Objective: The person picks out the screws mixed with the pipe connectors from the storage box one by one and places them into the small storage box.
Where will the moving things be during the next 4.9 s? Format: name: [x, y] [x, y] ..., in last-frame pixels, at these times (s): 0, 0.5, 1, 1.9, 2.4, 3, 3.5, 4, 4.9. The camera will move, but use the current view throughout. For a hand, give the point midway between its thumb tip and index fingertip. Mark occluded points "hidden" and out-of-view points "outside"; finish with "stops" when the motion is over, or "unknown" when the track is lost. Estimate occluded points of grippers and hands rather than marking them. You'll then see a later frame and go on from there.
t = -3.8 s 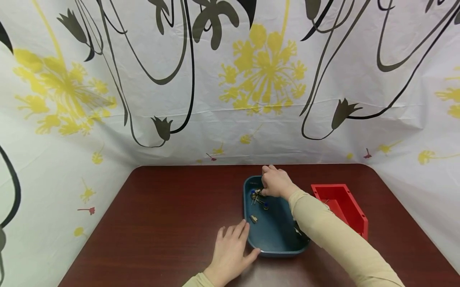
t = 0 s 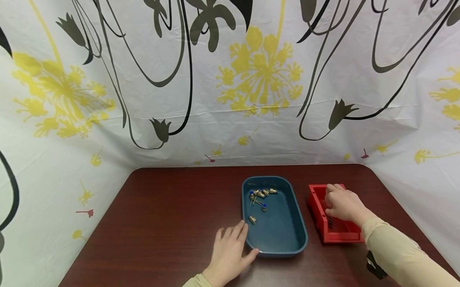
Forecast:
right hand: [335, 210] [332, 215] [332, 218] [335, 209] [323, 193] [294, 188] [269, 193] [261, 201] [261, 203]

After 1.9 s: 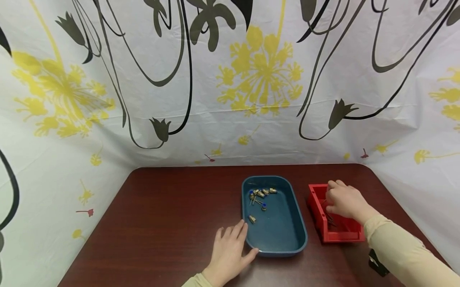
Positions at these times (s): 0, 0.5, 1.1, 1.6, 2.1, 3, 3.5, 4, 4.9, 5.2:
right hand: [335, 208] [322, 193] [294, 188] [268, 193] [261, 200] stops

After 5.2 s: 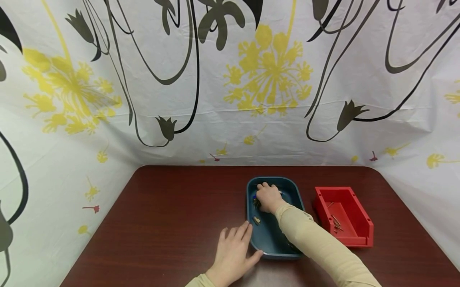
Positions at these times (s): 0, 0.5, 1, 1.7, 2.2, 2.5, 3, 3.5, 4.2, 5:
thin brass screw: hidden hidden hidden hidden [278, 185] [292, 183] [311, 184] [328, 188] [338, 199] [332, 206]
right hand: [265, 204] [265, 205] [267, 202] [274, 194] [288, 189] [304, 187] [325, 187] [342, 193] [350, 205] [343, 216]

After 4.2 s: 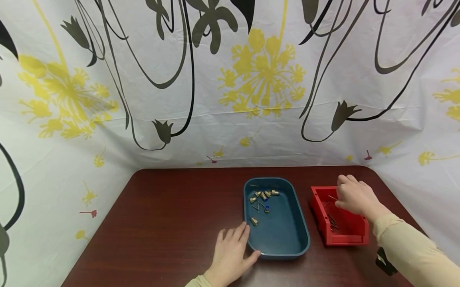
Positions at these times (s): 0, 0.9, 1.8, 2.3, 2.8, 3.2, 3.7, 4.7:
right hand: [345, 203] [338, 215] [335, 219] [339, 208] [327, 191] [305, 186] [279, 189] [261, 200]

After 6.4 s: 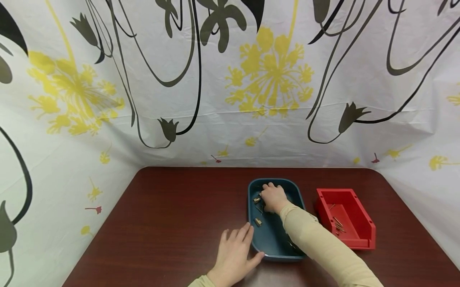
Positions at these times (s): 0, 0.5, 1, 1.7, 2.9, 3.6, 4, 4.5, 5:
thin brass screw: hidden hidden hidden hidden hidden [332, 192] [336, 200] [336, 208] hidden
right hand: [269, 205] [268, 206] [268, 205] [272, 197] [312, 190] [341, 198] [347, 207] [346, 214] [343, 219]

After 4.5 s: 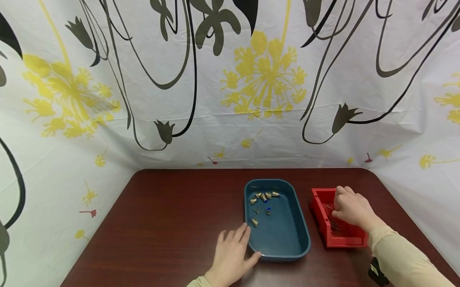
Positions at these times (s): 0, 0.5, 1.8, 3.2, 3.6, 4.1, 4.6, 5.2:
right hand: [340, 213] [337, 218] [336, 216] [272, 189] [263, 196] [259, 202] [258, 207] [258, 210]

